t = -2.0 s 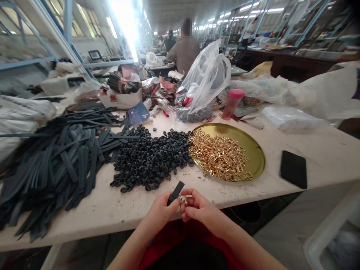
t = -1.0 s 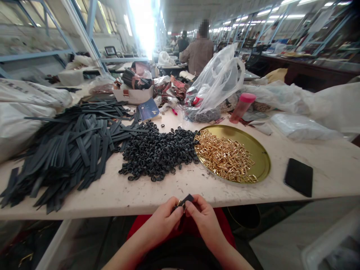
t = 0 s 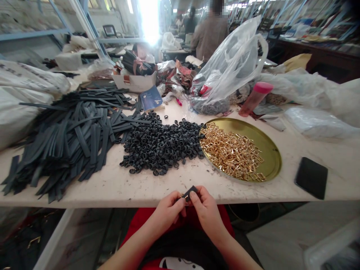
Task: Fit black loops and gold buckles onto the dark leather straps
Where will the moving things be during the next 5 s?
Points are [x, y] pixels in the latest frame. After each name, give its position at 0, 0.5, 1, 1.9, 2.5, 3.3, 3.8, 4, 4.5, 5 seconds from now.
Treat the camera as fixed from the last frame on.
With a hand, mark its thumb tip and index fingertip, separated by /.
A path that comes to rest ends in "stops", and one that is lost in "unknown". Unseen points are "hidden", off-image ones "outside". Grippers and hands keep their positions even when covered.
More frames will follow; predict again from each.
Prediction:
dark leather strap: [189, 194] [191, 200] [191, 204] [172, 181] [187, 198] [180, 196] [189, 203] [188, 200] [186, 204] [189, 199]
gold buckle: [185, 197] [187, 206] [183, 205] hidden hidden [185, 194] [191, 205] [190, 199] [191, 202] [191, 196]
small black loop: hidden hidden hidden [184, 166] [192, 195] [187, 197] [194, 202] [193, 198] [194, 205] [191, 200]
left hand: [187, 199]/[184, 206] [190, 206]/[186, 213] [186, 208]/[183, 219] [173, 182]/[173, 189] [190, 198]/[190, 207] [184, 194]/[181, 189] [191, 209]/[187, 208] [191, 204]/[188, 203] [190, 207]/[187, 207] [189, 198]/[186, 208]
right hand: [191, 191]/[190, 196] [193, 198]/[192, 202] [190, 209]/[191, 206] [184, 165]/[181, 165] [193, 191]/[187, 188] [188, 190]/[183, 193] [192, 194]/[195, 196] [193, 194]/[189, 197] [193, 196]/[189, 208] [190, 190]/[194, 200]

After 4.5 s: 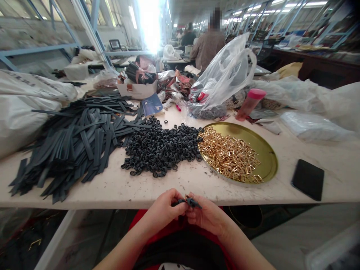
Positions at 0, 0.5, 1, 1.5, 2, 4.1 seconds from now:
dark leather strap: [183, 202] [183, 192] [178, 209] [184, 212] [183, 196] [155, 184]
gold buckle: [187, 200] [187, 194] [188, 199] [192, 204] [195, 198] hidden
small black loop: [191, 202] [188, 198] [187, 206] [186, 208] [186, 202] [184, 185]
left hand: [186, 205]/[184, 205] [185, 196]/[183, 206] [182, 212]/[184, 212] [188, 207]/[186, 216] [183, 204]/[185, 208] [102, 151]/[101, 148]
right hand: [189, 194]/[186, 206] [186, 188]/[190, 199] [192, 192]/[189, 203] [187, 210]/[191, 206] [188, 200]/[188, 202] [187, 181]/[188, 179]

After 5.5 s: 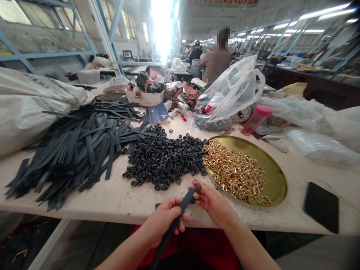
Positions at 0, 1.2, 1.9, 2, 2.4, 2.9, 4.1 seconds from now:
dark leather strap: [175, 221] [190, 211] [187, 194] [188, 195] [186, 198] [189, 221] [195, 215]
gold buckle: hidden hidden [195, 202] [197, 198] [194, 203] [197, 213] hidden
left hand: [183, 211]/[187, 207] [191, 210]/[191, 220] [197, 197]/[195, 201] [195, 200]/[194, 204] [193, 203]/[191, 206] [189, 223]/[190, 232] [192, 218]/[182, 223]
right hand: [199, 185]/[193, 183] [219, 174]/[221, 177] [195, 199]/[198, 204] [194, 201]/[197, 203] [194, 216]/[193, 217] [200, 215]/[199, 209] [188, 217]/[193, 218]

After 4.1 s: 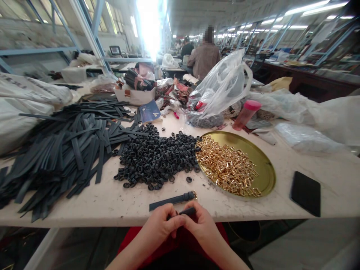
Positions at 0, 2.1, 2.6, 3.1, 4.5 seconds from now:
dark leather strap: [187, 213] hidden hidden [189, 242] [161, 208]

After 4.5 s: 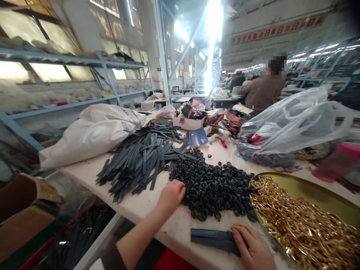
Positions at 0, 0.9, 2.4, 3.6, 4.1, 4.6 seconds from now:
dark leather strap: [214, 242] [222, 252] stops
dark leather strap: hidden [216, 263] [246, 254] hidden hidden [244, 263]
gold buckle: hidden hidden hidden [266, 225] [264, 243] [247, 266]
small black loop: hidden [240, 217] [245, 255] hidden hidden hidden
left hand: [184, 191]/[184, 190] outside/[223, 267] [247, 263]/[246, 247] unknown
right hand: [232, 234]/[230, 230] [241, 216]/[242, 219] [249, 264]/[245, 247] [277, 228]/[266, 220] [273, 249]/[262, 240] [254, 269]/[246, 269]

